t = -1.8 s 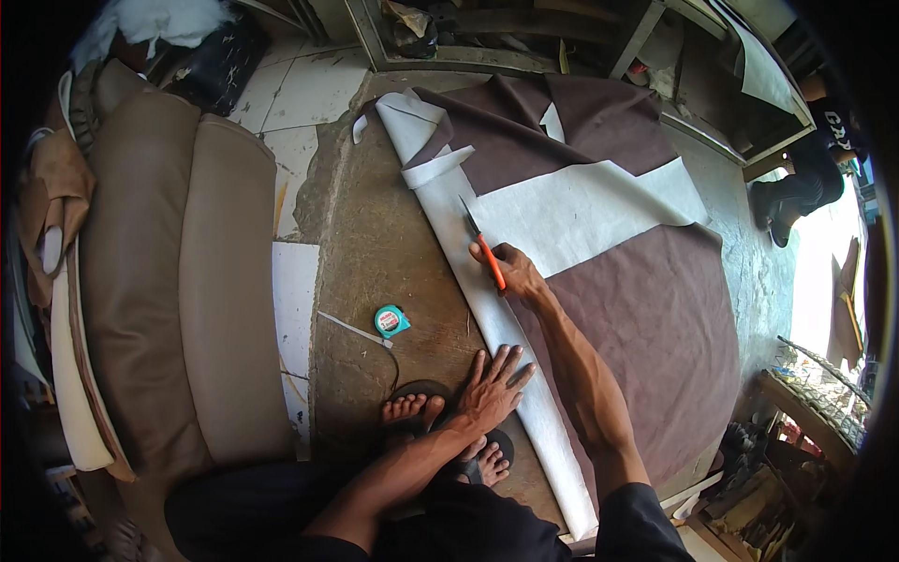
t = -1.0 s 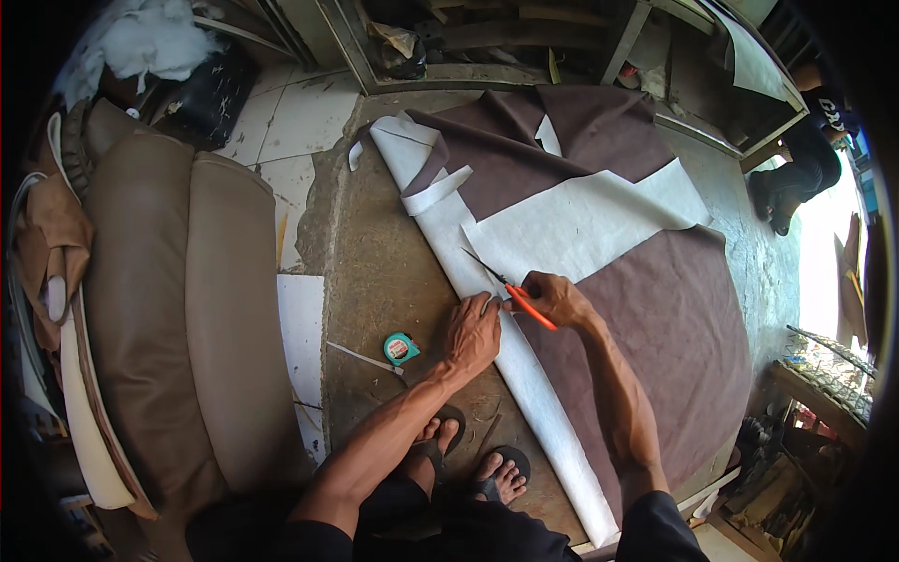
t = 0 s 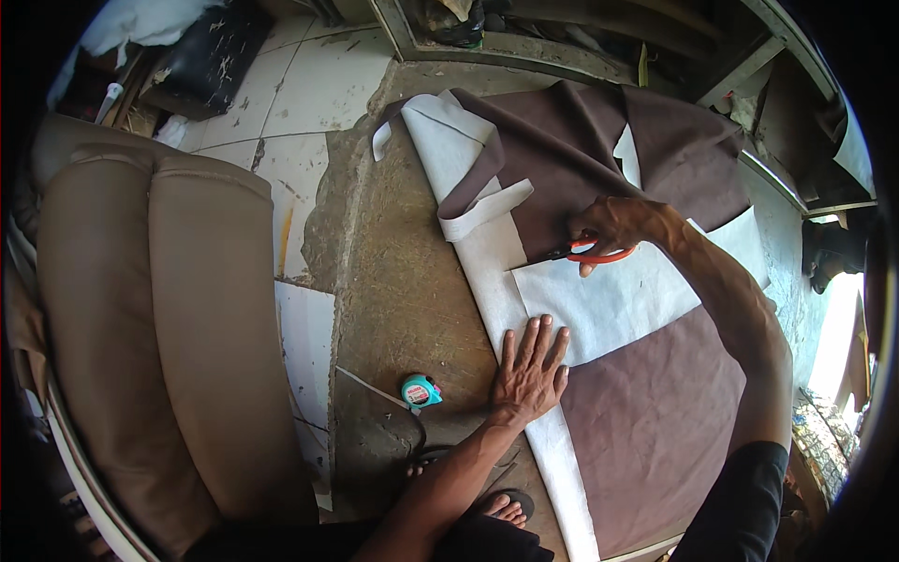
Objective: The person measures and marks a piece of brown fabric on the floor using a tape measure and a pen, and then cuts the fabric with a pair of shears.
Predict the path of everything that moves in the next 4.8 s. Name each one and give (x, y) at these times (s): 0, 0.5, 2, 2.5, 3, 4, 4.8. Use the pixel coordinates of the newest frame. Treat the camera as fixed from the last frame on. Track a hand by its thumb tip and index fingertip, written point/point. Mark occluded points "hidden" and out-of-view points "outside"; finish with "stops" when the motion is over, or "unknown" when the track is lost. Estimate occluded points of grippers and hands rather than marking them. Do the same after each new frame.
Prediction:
orange-handled shears: (573, 253) (584, 269) (657, 472) (666, 501) (666, 501) outside outside
large brown fabric sheet with white backing: (618, 365) (618, 365) (618, 365) (618, 365) (618, 365) (641, 388) (596, 417)
small brown fabric strip with white backing: (632, 292) (632, 292) (754, 424) (566, 542) hidden hidden hidden
left hand: (567, 371)/(567, 329) (565, 363)/(566, 324) (614, 489)/(607, 479) (581, 496)/(595, 482) (586, 350)/(603, 319) (478, 321)/(489, 310) (311, 326)/(321, 313)
right hand: (585, 279)/(588, 242) (585, 292)/(592, 250) (647, 453)/(684, 444) (568, 542)/(585, 501) (600, 499)/(623, 485) outside outside

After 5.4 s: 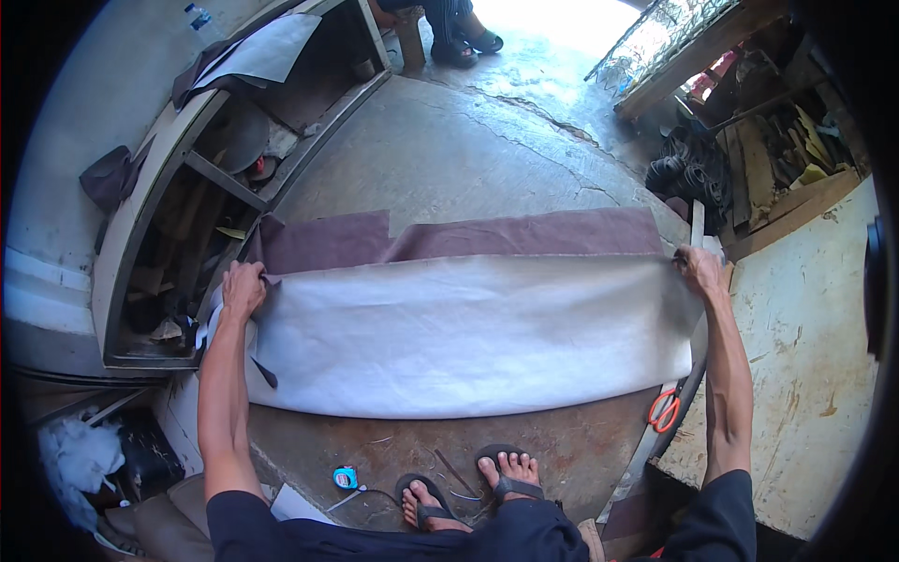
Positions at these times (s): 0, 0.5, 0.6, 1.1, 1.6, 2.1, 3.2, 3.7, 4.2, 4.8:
large brown fabric sheet with white backing: (464, 323) (458, 319) (458, 319) (469, 318) (454, 325) (458, 329) (460, 352) (475, 352) (475, 353) (452, 346)
left hand: (258, 284)/(261, 273) (310, 347)/(294, 332) (302, 338)/(290, 327) (322, 239)/(313, 234) (276, 338)/(262, 324) (248, 382)/(247, 393) (257, 365)/(250, 353) (304, 294)/(303, 286) (309, 295)/(305, 282) (355, 342)/(355, 313)
right hand: (679, 265)/(678, 257) (632, 343)/(645, 320) (640, 351)/(652, 330) (670, 345)/(682, 353) (667, 360)/(671, 361) (666, 353)/(669, 351) (661, 355)/(671, 360) (660, 354)/(665, 359) (656, 350)/(669, 344) (594, 344)/(608, 319)

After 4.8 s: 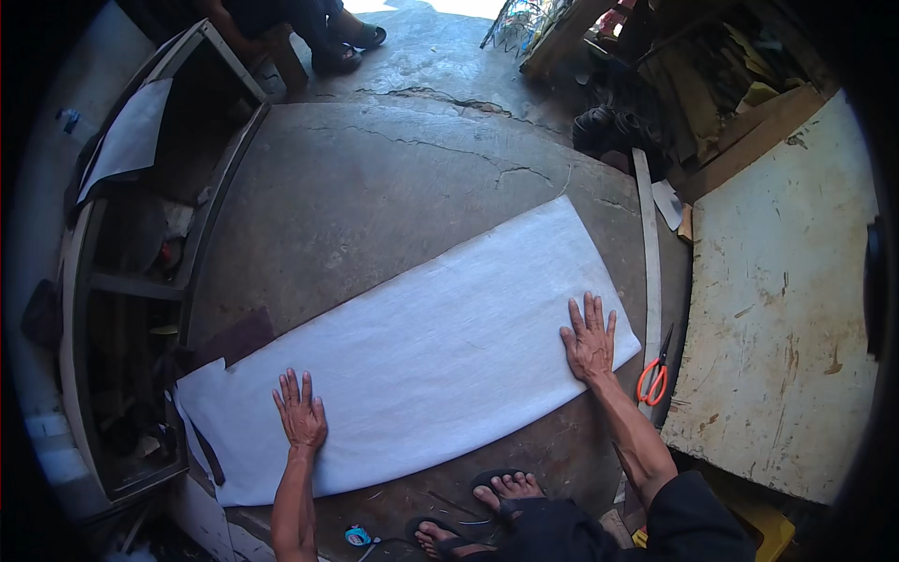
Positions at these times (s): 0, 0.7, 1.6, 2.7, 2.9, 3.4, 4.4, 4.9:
left hand: (312, 404)/(302, 376) (410, 438)/(391, 412) (305, 379)/(285, 362) (284, 361)/(269, 350) (284, 366)/(268, 353) (298, 368)/(279, 349) (328, 472)/(321, 449) (350, 523)/(321, 501)
right hand: (557, 335)/(566, 304) (514, 389)/(519, 357) (599, 333)/(608, 308) (389, 456)/(369, 438) (353, 412)/(335, 390) (535, 262)/(542, 234) (631, 390)/(644, 376) (558, 523)/(565, 507)

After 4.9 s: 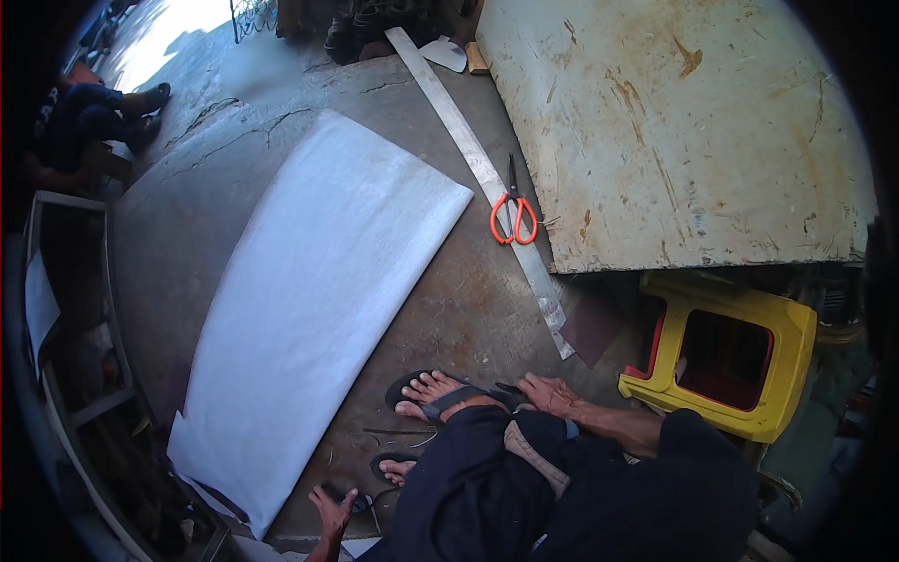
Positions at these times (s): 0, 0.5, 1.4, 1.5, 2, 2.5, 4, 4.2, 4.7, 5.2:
teal tape measure: (360, 504) (364, 481) (360, 362) (362, 363) (252, 402) (225, 343) (200, 324) (211, 322) stops
black pen: (511, 391) (511, 372) (362, 343) (353, 347) (408, 137) (311, 167) (286, 163) (278, 145) (257, 165) (249, 173)
left hand: (353, 495)/(322, 489) (358, 462)/(365, 467) (389, 348)/(375, 338) (389, 355)/(368, 339) (280, 380)/(278, 385) (240, 331)/(239, 338) (223, 317)/(220, 319) stops
right hand: (526, 404)/(523, 384) (519, 376)/(518, 361) (386, 334)/(386, 329) (376, 334)/(385, 335) (391, 156)/(401, 160) (316, 178)/(330, 167) (310, 166)/(315, 146) (286, 131)/(298, 151) (264, 178)/(273, 182) (268, 191)/(282, 183)

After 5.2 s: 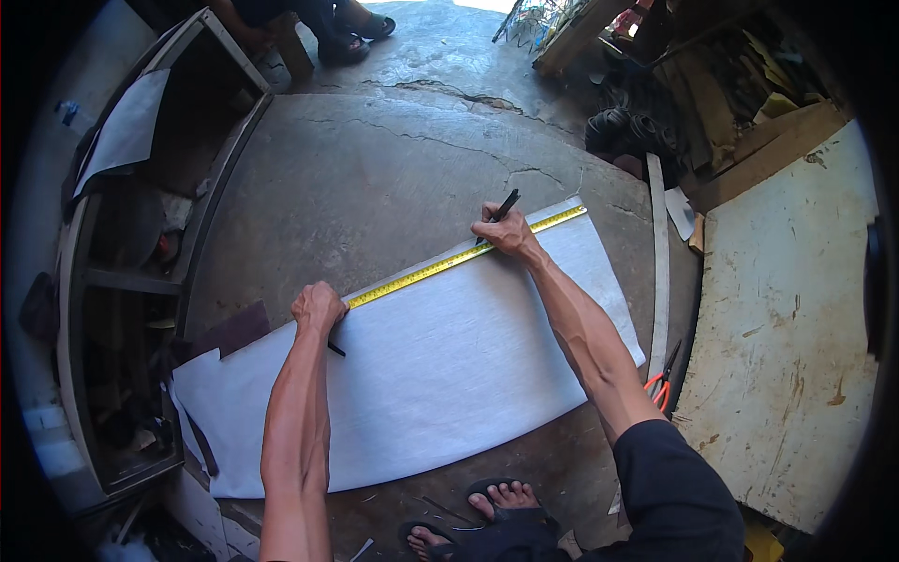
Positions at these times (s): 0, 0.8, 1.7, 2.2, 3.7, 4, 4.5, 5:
teal tape measure: (330, 306) (327, 310) (328, 311) (279, 335) (293, 330) (288, 332) (221, 363) (226, 359)
black pen: (499, 215) (491, 217) (497, 216) (506, 209) (378, 268) (386, 262) (391, 256) (273, 308)
left hand: (340, 309)/(327, 302) (337, 309)/(326, 304) (340, 310)/(326, 307) (302, 335)/(284, 333) (312, 329)/(288, 325) (301, 334)/(284, 334) (234, 360)/(227, 364) (237, 357)/(229, 357)
right hand: (475, 227)/(490, 229) (472, 227)/(487, 229) (473, 220)/(488, 226) (479, 213)/(492, 223) (360, 277)/(375, 275) (362, 267)/(378, 269) (367, 264)/(384, 269) (258, 321)/(278, 322)

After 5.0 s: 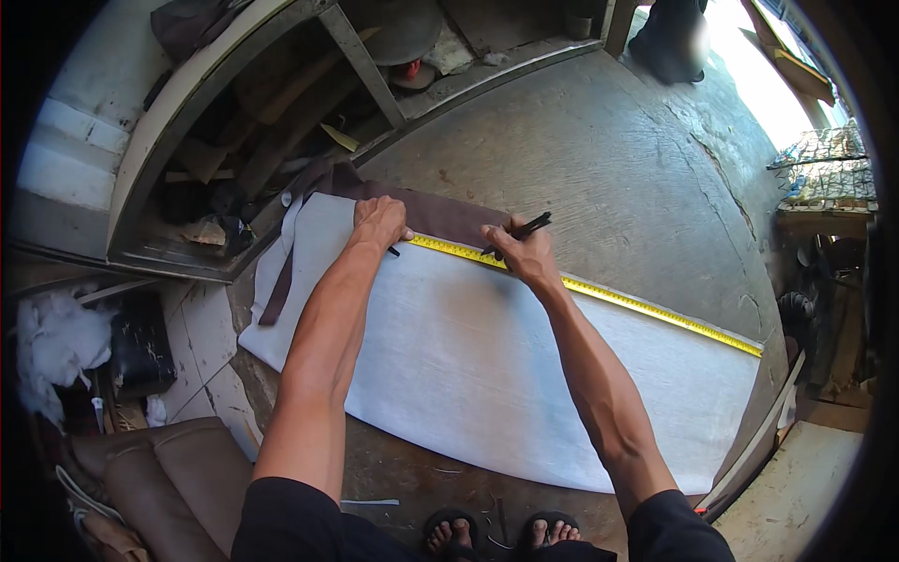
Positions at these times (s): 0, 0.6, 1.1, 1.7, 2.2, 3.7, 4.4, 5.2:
teal tape measure: (392, 228) (397, 229) (395, 229) (388, 236) (466, 304) (431, 306) (426, 306) (413, 300)
black pen: (520, 232) (509, 234) (498, 238) (668, 401) (719, 385) (572, 334) (548, 327) (564, 320)
large brown fabric sheet with white backing: (485, 358) (485, 358) (485, 358) (507, 363) (563, 381) (554, 386) stops
left hand: (407, 235)/(395, 228) (410, 235)/(397, 229) (412, 236)/(398, 228) (408, 245)/(396, 239) (485, 307)/(467, 306) (453, 310)/(442, 304) (447, 311)/(425, 307) (437, 306)/(411, 291)
right hand: (494, 229)/(510, 246) (484, 235)/(500, 242) (477, 239)/(494, 247) (675, 387)/(693, 375) (721, 366)/(735, 351) (578, 314)/(590, 317) (552, 311)/(572, 313) (561, 299)/(576, 303)

